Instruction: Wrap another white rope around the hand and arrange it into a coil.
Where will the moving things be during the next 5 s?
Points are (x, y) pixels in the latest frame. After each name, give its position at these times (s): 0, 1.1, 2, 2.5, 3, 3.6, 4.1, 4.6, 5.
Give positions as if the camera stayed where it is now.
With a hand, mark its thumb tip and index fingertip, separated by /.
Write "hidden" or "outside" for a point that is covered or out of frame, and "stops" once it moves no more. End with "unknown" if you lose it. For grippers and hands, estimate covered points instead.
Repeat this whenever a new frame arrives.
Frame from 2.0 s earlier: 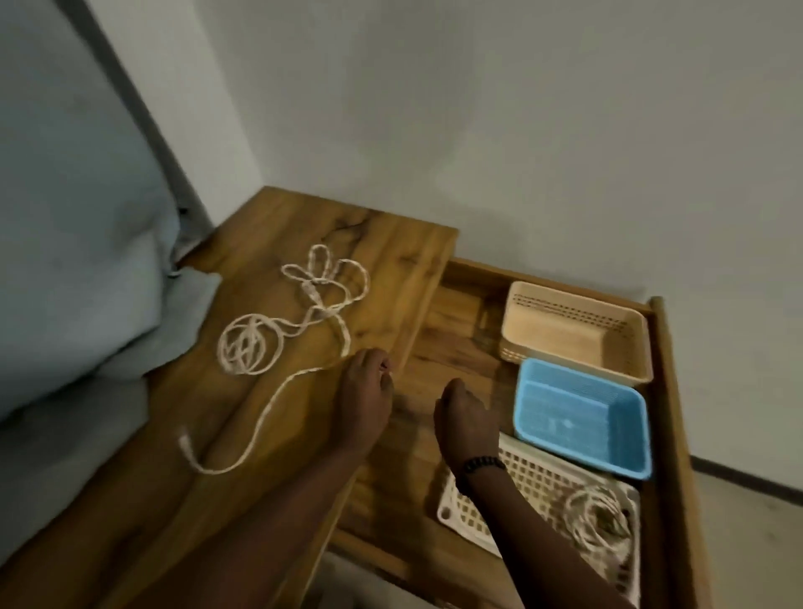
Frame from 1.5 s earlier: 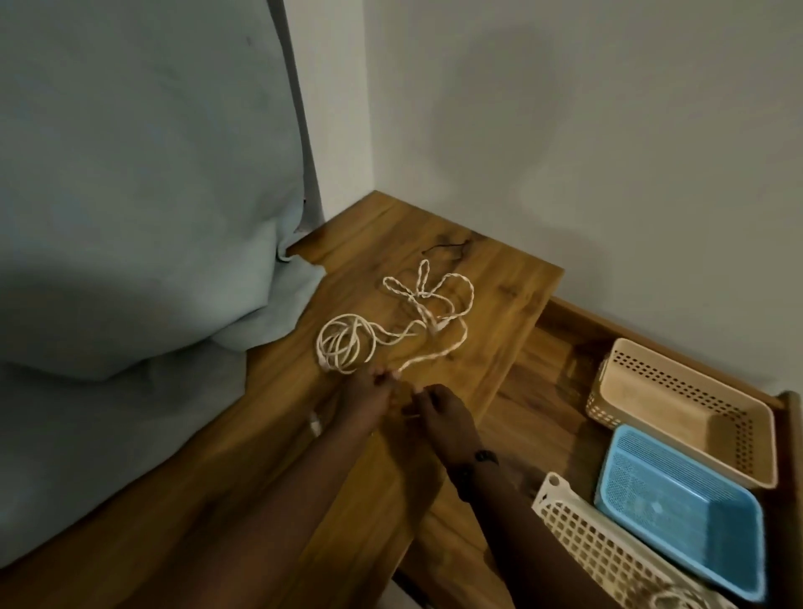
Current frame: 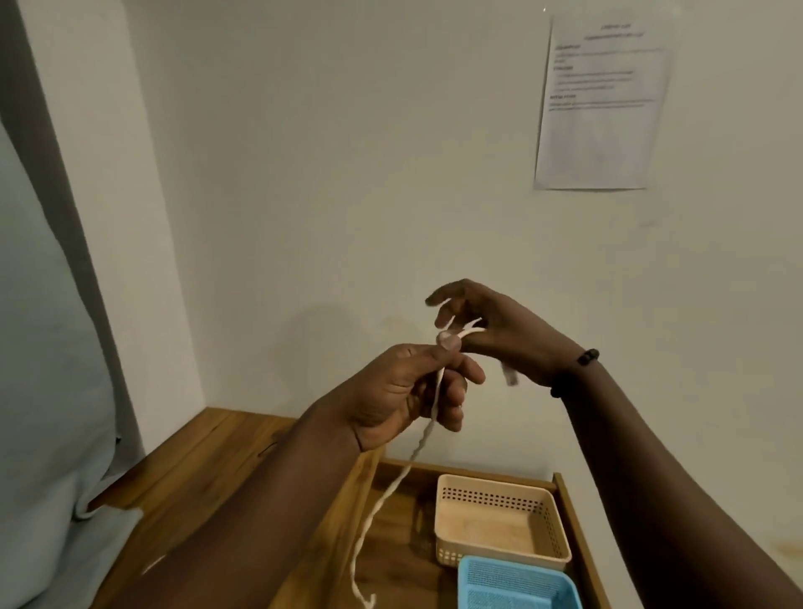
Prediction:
white twisted rope: (429, 424) (460, 439) (438, 476) (436, 422) (397, 406) (424, 455) (399, 424) (428, 455) (399, 437)
left hand: (457, 339)/(485, 380) (422, 391)/(431, 400) (378, 356)/(409, 387) (449, 357)/(451, 413) (398, 362)/(406, 410) (447, 400)/(443, 460) (411, 361)/(417, 392) (472, 408)/(466, 444) (447, 417)/(424, 456)
right hand: (441, 345)/(431, 307) (415, 373)/(416, 393) (403, 391)/(398, 423) (408, 467)/(413, 480) (401, 408)/(399, 433) (422, 448)/(424, 463) (407, 419)/(404, 448) (435, 455)/(444, 461) (436, 418)/(436, 429)

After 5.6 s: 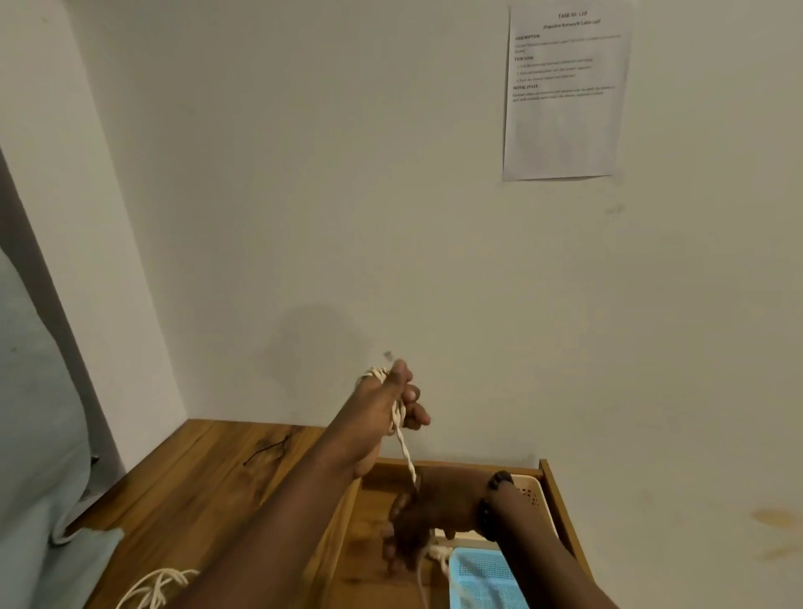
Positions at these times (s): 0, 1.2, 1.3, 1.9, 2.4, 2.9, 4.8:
white twisted rope: (394, 408) (379, 407) (393, 404) (392, 452) (379, 457) (396, 426) (455, 402)
left hand: (400, 357)/(412, 377) (397, 384)/(409, 386) (406, 373)/(424, 369) (428, 441)/(427, 468) (384, 390)/(413, 421) (385, 373)/(409, 416) (389, 380)/(402, 387)
right hand: (389, 525)/(391, 538) (406, 475)/(403, 483) (417, 473)/(417, 486) (420, 427)/(429, 439) (384, 493)/(397, 503) (417, 416)/(366, 437) (466, 393)/(435, 402)

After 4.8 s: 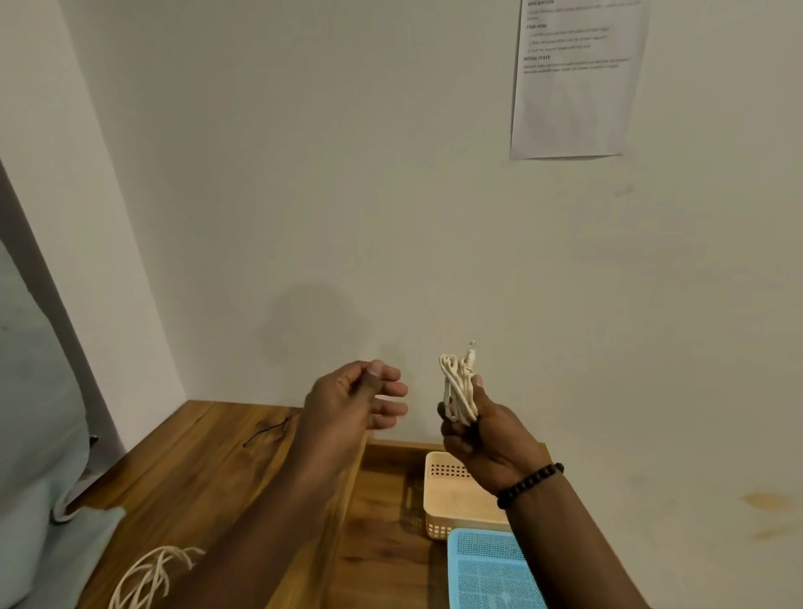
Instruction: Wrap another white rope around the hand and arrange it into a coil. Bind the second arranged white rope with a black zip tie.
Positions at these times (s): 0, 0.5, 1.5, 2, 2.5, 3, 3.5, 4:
white twisted rope: (458, 387) (407, 404) (383, 440) (312, 488) (261, 470) (233, 444) (220, 454) (217, 450)
black zip tie: (262, 431) (262, 431) (262, 431) (262, 431) (262, 431) (262, 431) (244, 432) (250, 403)
left hand: (391, 364)/(405, 371) (407, 397)/(416, 416) (370, 451)/(369, 433) (301, 467)/(298, 465) (250, 455)/(249, 466) (225, 431)/(220, 437) (209, 443)/(204, 440) (207, 440)/(203, 442)
right hand: (469, 378)/(437, 387) (439, 386)/(394, 414) (398, 415)/(376, 459) (371, 472)/(368, 490) (316, 445)/(314, 447) (265, 434)/(262, 418) (251, 444)/(250, 438) (258, 421)/(257, 421)

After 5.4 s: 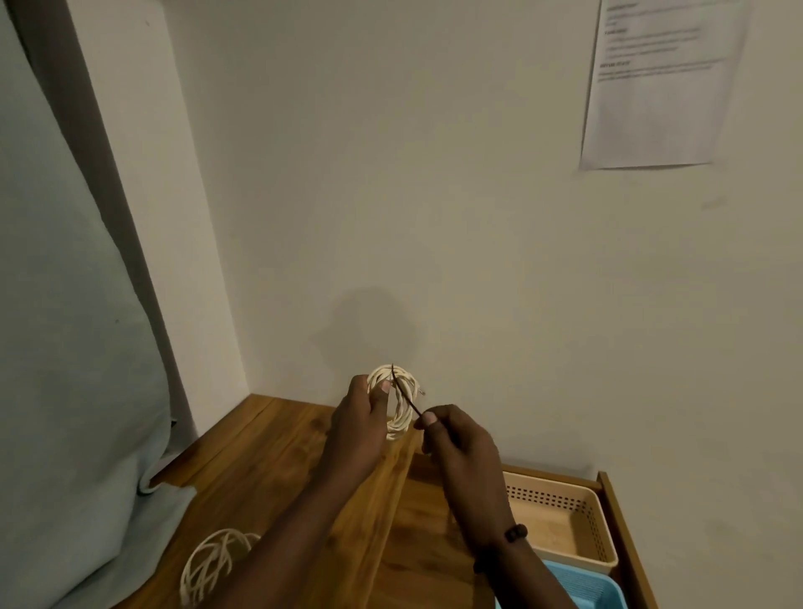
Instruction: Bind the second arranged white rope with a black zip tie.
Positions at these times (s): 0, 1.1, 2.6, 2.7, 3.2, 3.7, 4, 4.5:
white twisted rope: (395, 399) (430, 376) (406, 377) (407, 377) (412, 371) (428, 373) (419, 392) (422, 377)
black zip tie: (408, 398) (428, 386) (403, 407) (402, 406) (419, 386) hidden hidden hidden
left hand: (384, 379)/(380, 379) (420, 364)/(414, 365) (397, 367)/(389, 352) (398, 368)/(390, 352) (402, 360)/(395, 346) (423, 366)/(397, 345) (420, 381)/(415, 373) (417, 371)/(401, 351)
right hand: (430, 415)/(415, 422) (433, 414)/(423, 412) (411, 415)/(411, 409) (411, 414)/(410, 409) (433, 394)/(427, 401) (433, 374)/(425, 378) (422, 395)/(414, 399) (421, 390)/(412, 385)

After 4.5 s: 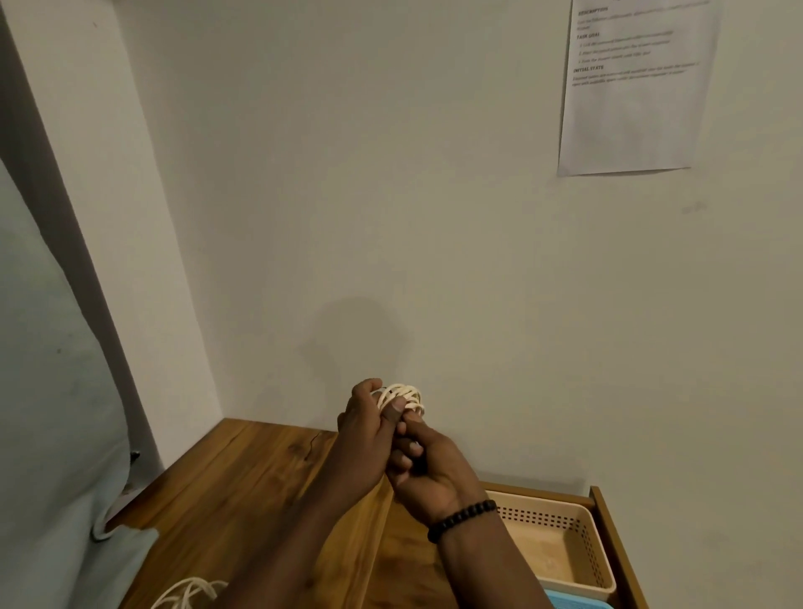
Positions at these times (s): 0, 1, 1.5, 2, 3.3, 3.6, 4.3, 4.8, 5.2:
white twisted rope: (400, 403) (409, 402) (400, 393) (419, 406) (425, 412) (425, 414) (427, 421) (435, 422) (433, 428)
black zip tie: hidden (412, 419) (398, 398) (419, 409) (429, 386) (427, 389) (430, 405) (439, 386) (431, 414)
left hand: (395, 397)/(378, 374) (403, 386)/(402, 373) (385, 371)/(385, 360) (411, 396)/(411, 375) (419, 401)/(419, 373) (417, 405)/(419, 375) (420, 418)/(425, 374) (428, 387)/(439, 364) (431, 395)/(438, 374)
right hand: (400, 418)/(389, 413) (434, 397)/(431, 388) (426, 431)/(426, 415) (445, 395)/(446, 377) (438, 377)/(431, 362) (435, 382)/(428, 373) (431, 383)/(427, 378) (453, 369)/(442, 354) (436, 384)/(435, 379)

